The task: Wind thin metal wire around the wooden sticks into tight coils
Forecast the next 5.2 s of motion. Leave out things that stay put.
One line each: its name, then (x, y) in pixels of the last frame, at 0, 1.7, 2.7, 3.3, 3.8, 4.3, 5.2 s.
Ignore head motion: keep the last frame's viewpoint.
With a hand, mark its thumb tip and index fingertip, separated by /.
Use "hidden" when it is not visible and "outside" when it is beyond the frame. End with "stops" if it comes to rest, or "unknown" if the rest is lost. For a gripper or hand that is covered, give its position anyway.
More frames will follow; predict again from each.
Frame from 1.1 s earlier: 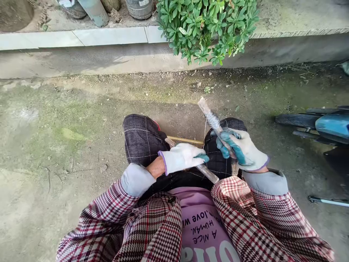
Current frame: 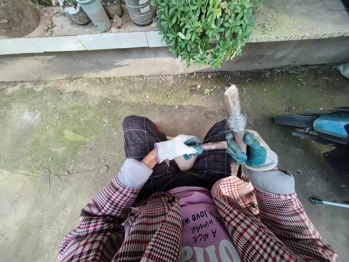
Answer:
thick wooden stick with large wire coil: (237, 124) hidden (288, 97) (292, 106) (280, 104) (290, 108) (279, 111)
thinner wooden stick with small wire coil: hidden (191, 121) (205, 120) (207, 124) (201, 124) (201, 124) (188, 123)

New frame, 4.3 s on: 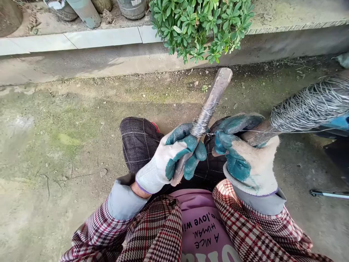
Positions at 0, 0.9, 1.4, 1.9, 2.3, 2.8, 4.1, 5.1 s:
thick wooden stick with large wire coil: (305, 108) (290, 110) (296, 97) (300, 88) (212, 111) (215, 115) hidden (203, 138)
thinner wooden stick with small wire coil: (201, 125) (188, 124) (174, 117) (184, 118) hidden hidden hidden hidden
left hand: (194, 137)/(199, 137) (184, 125)/(198, 121) (179, 126)/(173, 130) (153, 108)/(163, 107) (198, 138)/(198, 122) (195, 134)/(197, 133) (192, 144)/(193, 146) (192, 146)/(195, 146)

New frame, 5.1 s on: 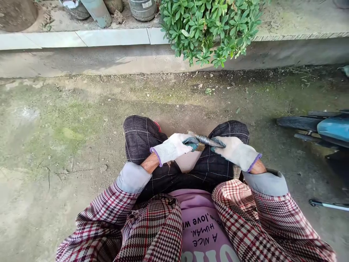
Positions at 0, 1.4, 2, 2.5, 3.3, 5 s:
thick wooden stick with large wire coil: (205, 140) (229, 127) (230, 130) (226, 131) (220, 129) hidden
left hand: (194, 147)/(197, 147) (203, 152)/(208, 149) (201, 149)/(204, 153) (203, 153)/(206, 155) (201, 147)/(200, 147) (193, 150)/(194, 152)
right hand: (214, 149)/(216, 149) (227, 143)/(232, 148) (227, 149)/(235, 153) (225, 148)/(233, 153) (219, 143)/(225, 147) unknown

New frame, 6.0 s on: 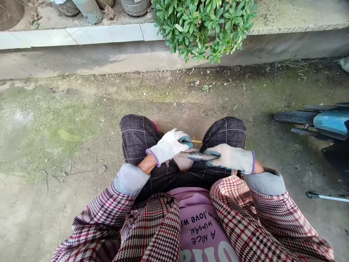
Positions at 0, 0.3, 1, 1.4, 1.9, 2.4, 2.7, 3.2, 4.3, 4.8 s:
thick wooden stick with large wire coil: (197, 156) (205, 136) (204, 151) (202, 150) (215, 124) (242, 111) (240, 110) (198, 154) (211, 125) (203, 156)
thinner wooden stick with small wire coil: hidden hidden hidden hidden (203, 140) (195, 138) (190, 124) hidden hidden hidden
left hand: (188, 145)/(189, 146) (188, 144)/(193, 142) (197, 138)/(192, 136) (197, 139)/(193, 140) (212, 133)/(210, 132) (202, 130)/(199, 131) (198, 118)/(197, 119) (195, 131)/(197, 134) (205, 148)/(203, 148) (210, 154)/(206, 149)
right hand: (209, 163)/(207, 162) (212, 145)/(213, 145) (216, 166)/(216, 161) (218, 159)/(216, 159) (220, 136)/(221, 137) (243, 125)/(229, 121) (241, 126)/(228, 121) (213, 165)/(208, 162) (211, 135)/(207, 135) (219, 166)/(215, 163)

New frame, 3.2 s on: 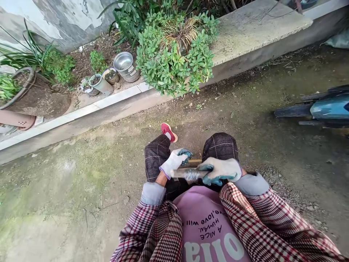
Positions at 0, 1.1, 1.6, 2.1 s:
thick wooden stick with large wire coil: (191, 175) (201, 146) (197, 175) (199, 160)
left hand: (190, 154)/(192, 156) (197, 168)/(196, 169) (200, 174)/(198, 169) (192, 164)/(192, 162)
right hand: (204, 183)/(202, 180) (202, 155)/(201, 154) (210, 183)/(209, 180) (208, 167)/(210, 167)

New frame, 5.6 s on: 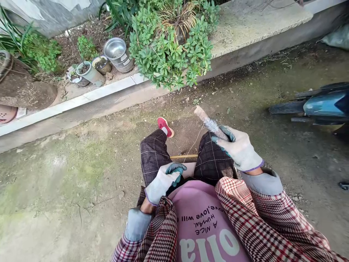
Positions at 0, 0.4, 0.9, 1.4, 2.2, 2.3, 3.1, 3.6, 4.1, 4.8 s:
thick wooden stick with large wire coil: (213, 127) (196, 139) (197, 152) (204, 136) (194, 150) (189, 145) (200, 144) (193, 158) (205, 135) (212, 133)
left hand: (185, 172)/(185, 170) (186, 152)/(189, 150) (167, 142)/(169, 143) (178, 159)/(180, 160) (184, 151)/(192, 145) (198, 168)/(206, 164) (183, 158)/(185, 158) (185, 159)/(184, 162) (192, 161)/(194, 165) (188, 162)/(188, 150)
right hand: (212, 138)/(212, 131) (207, 146)/(202, 138) (204, 161)/(198, 152) (207, 147)/(205, 139) (201, 153)/(196, 146) (200, 154)/(195, 149) (203, 157)/(207, 157) (208, 164)/(206, 165) (204, 150)/(206, 147) (209, 148)/(215, 147)

